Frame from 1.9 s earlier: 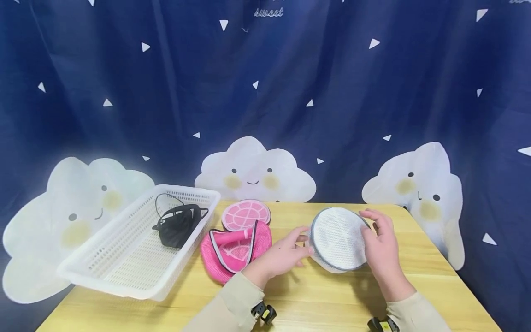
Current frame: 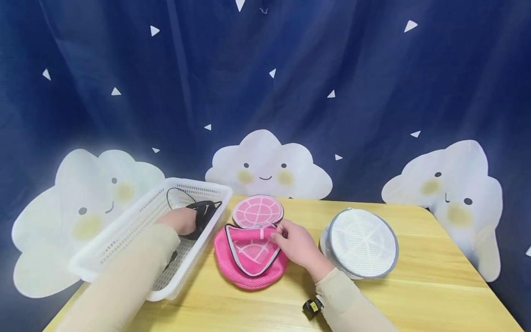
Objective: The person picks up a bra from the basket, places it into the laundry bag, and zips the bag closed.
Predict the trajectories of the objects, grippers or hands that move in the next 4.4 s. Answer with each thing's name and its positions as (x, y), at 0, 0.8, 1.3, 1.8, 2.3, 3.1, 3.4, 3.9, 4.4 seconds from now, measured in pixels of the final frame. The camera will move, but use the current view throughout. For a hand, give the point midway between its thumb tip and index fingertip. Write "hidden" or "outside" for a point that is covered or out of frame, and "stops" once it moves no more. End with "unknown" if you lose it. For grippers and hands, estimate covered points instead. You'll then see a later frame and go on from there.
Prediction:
pink mesh laundry bag: (252, 249) (252, 248) (251, 249) (254, 248) (254, 253) (258, 259) (261, 265) (266, 260) (269, 259)
black bra: (202, 216) (202, 215) (206, 209) (207, 210) (206, 194) (256, 218) (271, 234) (273, 246) (274, 244)
left hand: (191, 228) (198, 223) (210, 223) (200, 218) (192, 197) (246, 217) (264, 236) (267, 255) (266, 236)
right hand: (273, 237) (275, 240) (275, 240) (280, 238) (281, 235) (281, 231) (280, 231) (284, 221) (285, 218)

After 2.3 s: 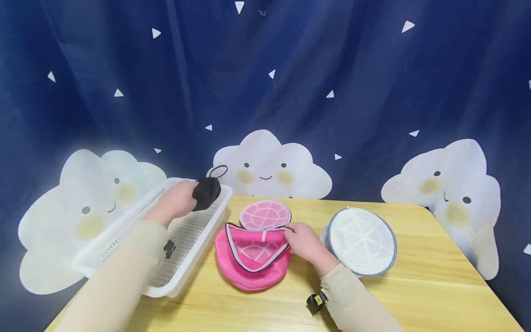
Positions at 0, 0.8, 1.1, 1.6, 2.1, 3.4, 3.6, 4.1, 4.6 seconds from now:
pink mesh laundry bag: (254, 251) (258, 257) (261, 263) (266, 258) (269, 257) (264, 252) stops
black bra: (207, 193) (256, 216) (270, 232) (272, 243) (272, 241) (261, 246) stops
left hand: (193, 197) (246, 216) (264, 234) (267, 253) (266, 234) (236, 221) (245, 220) (244, 214) (252, 222)
right hand: (281, 233) (281, 229) (280, 229) (284, 219) (285, 217) (291, 215) (290, 215) (290, 216) (283, 220)

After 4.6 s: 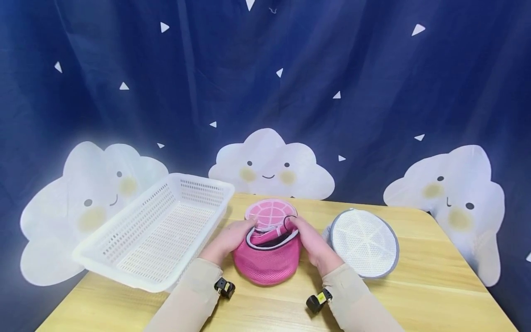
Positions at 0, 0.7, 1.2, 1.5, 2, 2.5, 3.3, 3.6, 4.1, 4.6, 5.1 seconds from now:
pink mesh laundry bag: (267, 247) (269, 243) (268, 246) (267, 247) (270, 247) (273, 248) (271, 258) (269, 265) stops
left hand: (255, 221) (250, 209) (254, 211) (254, 206) (258, 212) (261, 209) (265, 219) (267, 222) (270, 225) (269, 227) (266, 221)
right hand: (286, 220) (289, 214) (287, 217) (291, 215) (292, 212) (299, 211) (291, 218) (287, 219) (276, 224) (280, 225) (285, 220)

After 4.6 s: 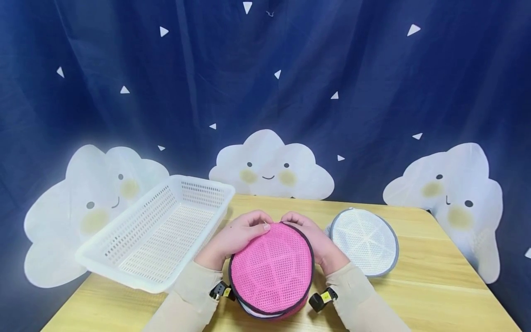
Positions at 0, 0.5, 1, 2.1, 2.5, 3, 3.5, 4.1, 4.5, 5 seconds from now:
pink mesh laundry bag: (271, 268) (271, 265) (267, 253) (275, 266) (273, 276) (268, 265) (263, 251) (273, 256) (270, 274) (268, 270)
left hand: (270, 227) (266, 222) (256, 212) (267, 226) (272, 232) (261, 223) (248, 210) (260, 220) (268, 233) (265, 227)
right hand: (280, 225) (285, 220) (292, 214) (287, 216) (281, 224) (285, 219) (289, 215) (293, 212) (281, 222) (282, 221)

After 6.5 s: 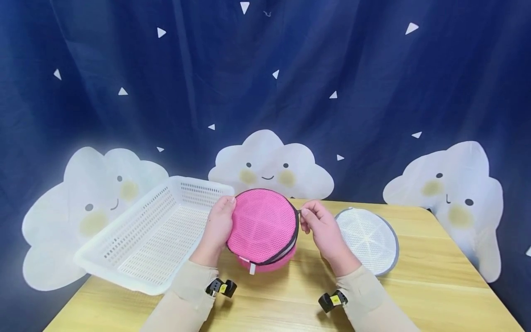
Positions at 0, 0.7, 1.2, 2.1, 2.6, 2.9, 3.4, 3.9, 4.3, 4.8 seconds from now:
pink mesh laundry bag: (262, 230) (280, 265) (272, 280) (265, 260) (261, 245) (259, 239) (274, 259) (267, 270) (264, 262) (265, 251)
left hand: (234, 202) (269, 230) (275, 239) (257, 219) (245, 208) (241, 206) (261, 224) (263, 229) (256, 222) (249, 212)
right hand: (301, 213) (295, 215) (282, 228) (291, 220) (296, 217) (298, 215) (294, 218) (289, 227) (294, 228) (299, 228)

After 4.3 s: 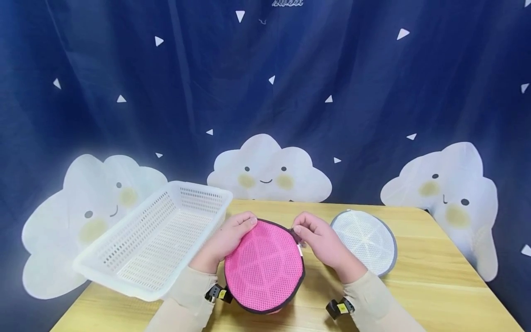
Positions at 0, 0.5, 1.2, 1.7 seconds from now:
pink mesh laundry bag: (264, 266) (264, 254) (265, 229) (263, 234)
left hand: (256, 225) (248, 216) (239, 207) (241, 211)

